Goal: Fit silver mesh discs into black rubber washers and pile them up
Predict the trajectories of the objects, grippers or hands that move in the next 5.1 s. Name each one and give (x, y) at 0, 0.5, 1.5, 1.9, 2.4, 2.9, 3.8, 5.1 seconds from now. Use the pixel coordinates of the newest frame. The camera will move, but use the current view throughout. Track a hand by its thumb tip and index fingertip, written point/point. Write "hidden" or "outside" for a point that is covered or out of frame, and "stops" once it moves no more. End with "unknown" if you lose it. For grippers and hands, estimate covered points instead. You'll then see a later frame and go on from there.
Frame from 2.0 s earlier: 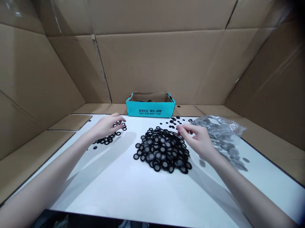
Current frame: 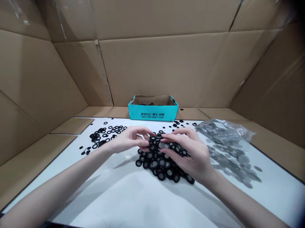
black rubber washer: (149, 140) (167, 145) (171, 148) (171, 151) stops
silver mesh disc: (162, 145) (168, 144) (171, 147) (171, 150) stops
left hand: (150, 143)/(154, 136) (168, 149)/(172, 136) (170, 147)/(168, 151) (169, 151)/(166, 154) (166, 151)/(165, 154) (167, 149)/(167, 152) (165, 153)/(165, 155) (166, 153)/(164, 156)
right hand: (165, 145)/(162, 138) (173, 147)/(168, 144) (172, 149)/(179, 156) (173, 151)/(180, 158) (171, 150)/(174, 156) (175, 148)/(180, 154) (174, 148)/(176, 154) (176, 149)/(176, 155)

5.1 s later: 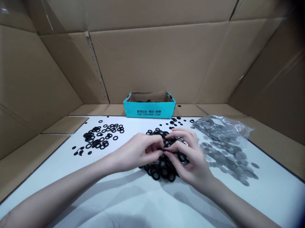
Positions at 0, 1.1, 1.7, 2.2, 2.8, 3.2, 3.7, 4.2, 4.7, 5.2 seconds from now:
black rubber washer: hidden hidden hidden hidden hidden hidden (117, 128) (118, 127) (118, 126) (151, 145)
silver mesh disc: hidden hidden hidden hidden hidden hidden hidden (203, 144) (204, 137) (155, 143)
left hand: (160, 153)/(157, 157) (165, 153)/(167, 147) (169, 157)/(174, 148) (165, 158)/(173, 153) (153, 143)/(159, 133) (117, 131)/(116, 127) (116, 130)/(115, 127) unknown
right hand: (170, 149)/(170, 156) (170, 144)/(173, 149) (167, 151)/(165, 152) (164, 155)/(165, 159) (165, 147)/(166, 150) (171, 137)/(172, 139) (208, 142)/(203, 141) (205, 146)/(202, 144) (203, 137)/(204, 138) (157, 140)/(160, 131)

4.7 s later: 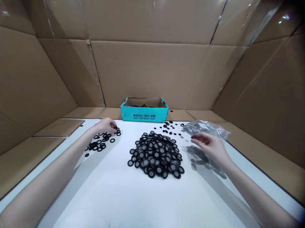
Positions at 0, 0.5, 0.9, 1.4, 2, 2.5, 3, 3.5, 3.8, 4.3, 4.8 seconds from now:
black rubber washer: (116, 129) (149, 144) (153, 145) (155, 144) (156, 144) (156, 147) (157, 144) (154, 148) (157, 146) (157, 144) (156, 147)
silver mesh disc: (193, 139) (153, 142) (154, 144) (155, 143) (156, 144) (156, 147) (157, 144) (154, 148) (157, 146) (157, 144) (156, 146)
left hand: (119, 132)/(116, 129) (149, 150)/(146, 145) (153, 148)/(152, 147) (154, 145)/(153, 146) (156, 144)/(152, 148) (153, 148)/(151, 151) (155, 145)/(154, 147) (153, 149)/(152, 152) (155, 147)/(154, 151) (156, 144)/(154, 147) (153, 148)/(152, 151)
right hand: (192, 138)/(192, 139) (154, 139)/(157, 133) (154, 142)/(157, 135) (158, 144)/(159, 149) (158, 146)/(159, 150) (159, 148)/(162, 153) (160, 145)/(162, 150) (158, 147)/(159, 150) (160, 145)/(163, 152) (158, 146)/(159, 148) (159, 147)/(161, 151)

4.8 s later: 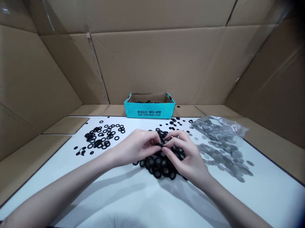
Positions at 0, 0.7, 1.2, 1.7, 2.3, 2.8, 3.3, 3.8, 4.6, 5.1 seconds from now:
black rubber washer: (162, 146) (161, 147) (162, 146) (165, 145) (166, 149) (165, 152) (163, 146) (166, 148) (167, 147) (164, 146)
silver mesh disc: (162, 146) (161, 147) (162, 146) (165, 145) (166, 149) (165, 152) (163, 146) (166, 148) (167, 147) (164, 146)
left hand: (159, 148)/(158, 151) (159, 147)/(159, 151) (158, 148)/(159, 152) (161, 149)/(162, 148) (168, 156)/(166, 147) (164, 151)/(169, 153) (166, 153)/(165, 145) (166, 147)/(166, 143) (164, 147)/(164, 145) (161, 146)/(158, 152)
right hand: (165, 147)/(168, 152) (165, 146)/(166, 149) (168, 146)/(168, 151) (166, 145)/(171, 152) (171, 145)/(165, 149) (164, 151)/(167, 158) (165, 147)/(163, 149) (165, 146)/(165, 150) (165, 146)/(167, 149) (167, 147)/(171, 151)

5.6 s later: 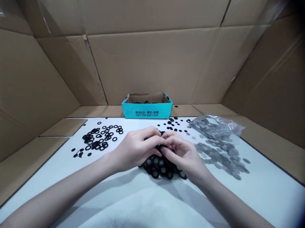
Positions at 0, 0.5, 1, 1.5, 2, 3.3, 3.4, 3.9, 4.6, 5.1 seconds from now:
black rubber washer: (161, 148) (161, 152) (163, 141) hidden hidden hidden hidden hidden hidden hidden
silver mesh disc: (161, 148) (161, 152) (163, 141) hidden hidden hidden hidden hidden hidden hidden
black rubber washer: hidden hidden hidden hidden hidden (154, 135) (155, 136) (158, 140) (160, 144) (159, 146)
silver mesh disc: hidden hidden hidden hidden hidden (160, 135) (158, 136) (158, 140) (160, 144) (159, 146)
left hand: (158, 145)/(165, 147) (159, 150)/(169, 148) (129, 118)/(129, 116) (112, 128)/(112, 124) unknown
right hand: (161, 148)/(163, 151) (161, 150)/(165, 154) (164, 140)/(165, 141) (185, 125)/(190, 116) (206, 147)/(203, 144) (160, 135)/(165, 132) (158, 136)/(164, 133) (160, 137)/(161, 136) (161, 144)/(162, 149) (162, 146)/(166, 152)

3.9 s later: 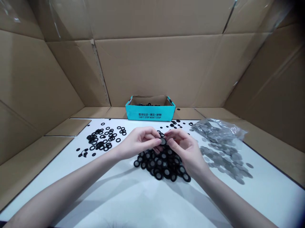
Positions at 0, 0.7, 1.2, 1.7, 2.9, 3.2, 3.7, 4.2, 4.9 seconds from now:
black rubber washer: (163, 141) (165, 145) (164, 147) (165, 148) (164, 146) (161, 151) (164, 147) (162, 149) (165, 146)
silver mesh disc: (163, 141) (165, 145) (164, 147) (165, 148) (164, 146) (161, 151) (164, 147) (162, 149) (165, 146)
left hand: (164, 142)/(160, 143) (163, 142)/(162, 146) (162, 145)/(160, 149) (161, 148)/(160, 151) (162, 148)/(162, 151) (158, 153)/(156, 156) (163, 150)/(161, 152) (160, 152)/(160, 154) (163, 147)/(162, 150)
right hand: (165, 139)/(165, 138) (165, 146)/(166, 150) (167, 148)/(170, 154) (167, 147)/(169, 152) (167, 146)/(169, 150) (165, 149)/(169, 156) (167, 147)/(170, 153) (166, 147)/(166, 151) (167, 146)/(169, 151)

